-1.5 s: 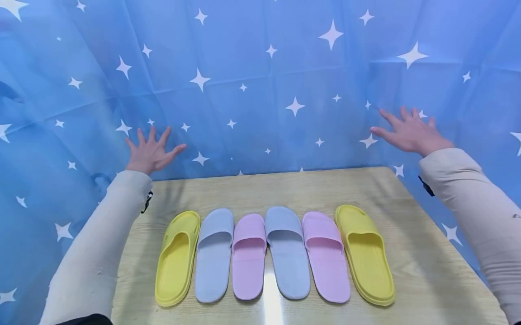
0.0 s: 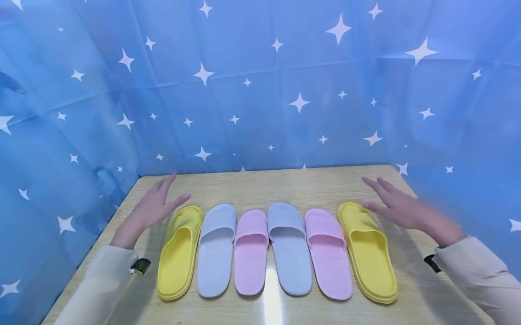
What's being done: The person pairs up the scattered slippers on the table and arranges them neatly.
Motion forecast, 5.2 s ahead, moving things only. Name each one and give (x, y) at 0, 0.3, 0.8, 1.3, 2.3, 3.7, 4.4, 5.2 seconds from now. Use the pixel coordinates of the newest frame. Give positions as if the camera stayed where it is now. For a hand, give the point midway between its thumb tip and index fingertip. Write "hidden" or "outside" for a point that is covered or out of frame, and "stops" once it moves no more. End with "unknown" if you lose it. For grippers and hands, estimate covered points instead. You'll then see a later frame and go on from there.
yellow slipper: (180, 251) (180, 251) (180, 251) (180, 250) (180, 249) (182, 226) (183, 218) (183, 215)
yellow slipper: (368, 251) (368, 251) (368, 251) (367, 251) (367, 249) (367, 229) (365, 220) (364, 213)
left hand: (187, 182) (196, 202) (199, 219) (200, 236) (199, 238) (198, 218) (199, 211) (196, 206)

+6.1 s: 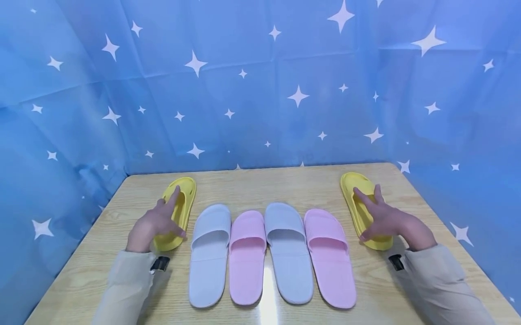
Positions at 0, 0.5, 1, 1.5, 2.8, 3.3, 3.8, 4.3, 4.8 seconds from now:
yellow slipper: (174, 213) (177, 205) (179, 200) (180, 198) (188, 198) (192, 198) (195, 200) (197, 201) (201, 202)
yellow slipper: (366, 210) (365, 207) (363, 201) stops
left hand: (187, 211) (188, 205) (189, 203) (188, 202) (197, 203) (201, 203) (203, 206) (207, 208) (211, 210)

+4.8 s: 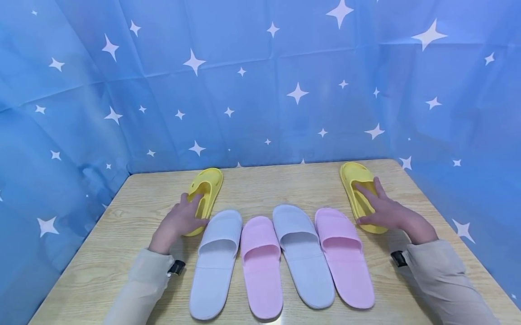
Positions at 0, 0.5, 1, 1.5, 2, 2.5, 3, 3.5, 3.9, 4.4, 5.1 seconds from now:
yellow slipper: (202, 200) (207, 197) (209, 195) (213, 193) (224, 192) (234, 191) (248, 189) (259, 187) (269, 187) (279, 188) (308, 187)
left hand: (211, 208) (214, 203) (216, 198) (222, 195) (232, 193) (244, 189) (258, 187) (269, 186) (280, 186) (291, 186) (321, 185)

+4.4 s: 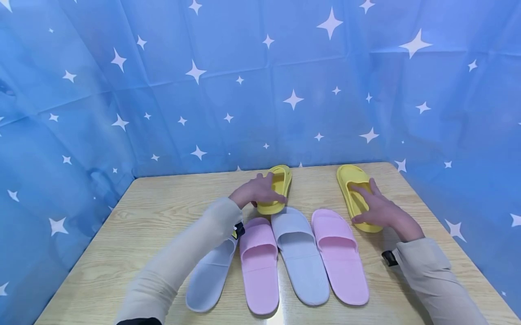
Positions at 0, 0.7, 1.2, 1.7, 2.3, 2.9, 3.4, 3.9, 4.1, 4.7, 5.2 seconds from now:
yellow slipper: (275, 189) (302, 188) (323, 187) (341, 188) stops
yellow slipper: (360, 198) (365, 195) (369, 191) (374, 189) stops
pink slipper: (260, 265) (260, 265) (260, 265) (260, 265) (260, 265) (260, 265) (260, 265) (260, 265) (260, 265) (245, 263) (241, 258)
left hand: (287, 188) (316, 186) (340, 187) (360, 190) (367, 194) (346, 179) (309, 186) (284, 214) (282, 229) (282, 261) (282, 274)
right hand: (357, 203) (365, 200) (371, 197) (376, 195) (377, 195) (367, 187) (338, 203) (330, 239) (330, 251) (327, 264) (329, 265)

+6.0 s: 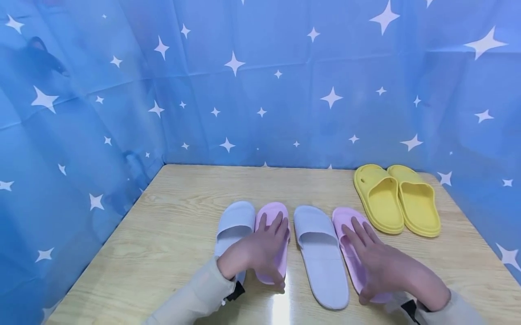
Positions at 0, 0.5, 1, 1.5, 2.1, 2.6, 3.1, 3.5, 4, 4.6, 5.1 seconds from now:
pink slipper: (271, 243) (271, 239) (275, 228) (272, 222) hidden hidden hidden (270, 212) (271, 203) (283, 190) (306, 190)
pink slipper: (361, 254) (357, 243) (353, 231) (353, 226) (345, 212) (341, 219) (339, 232) (341, 243) (341, 227) (342, 204) (344, 195)
left hand: (293, 253) (294, 247) (296, 234) (291, 226) unknown
right hand: (357, 264) (352, 252) (349, 241) (349, 234) (343, 223) (339, 233) (339, 248) (339, 258) (338, 238) (339, 210) (340, 200)

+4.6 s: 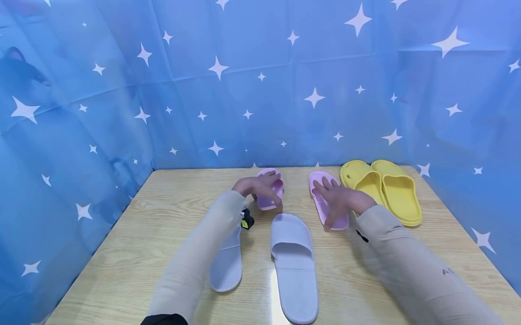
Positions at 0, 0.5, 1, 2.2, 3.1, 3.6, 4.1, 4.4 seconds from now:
light blue slipper: (227, 248) (227, 248) (227, 248) (220, 243) (220, 243) (222, 236) (224, 226) (224, 221)
pink slipper: (269, 189) (292, 188) stops
light blue slipper: (294, 266) (294, 266) (294, 266) (292, 265) (281, 261) (269, 246) (265, 228) (265, 221)
left hand: (288, 190) (313, 192) (319, 194) (241, 241) (239, 261) (238, 251) (239, 240) (241, 232)
right hand: (326, 205) (326, 196) (326, 194) (291, 282) (276, 285) (264, 265) (260, 244) (258, 235)

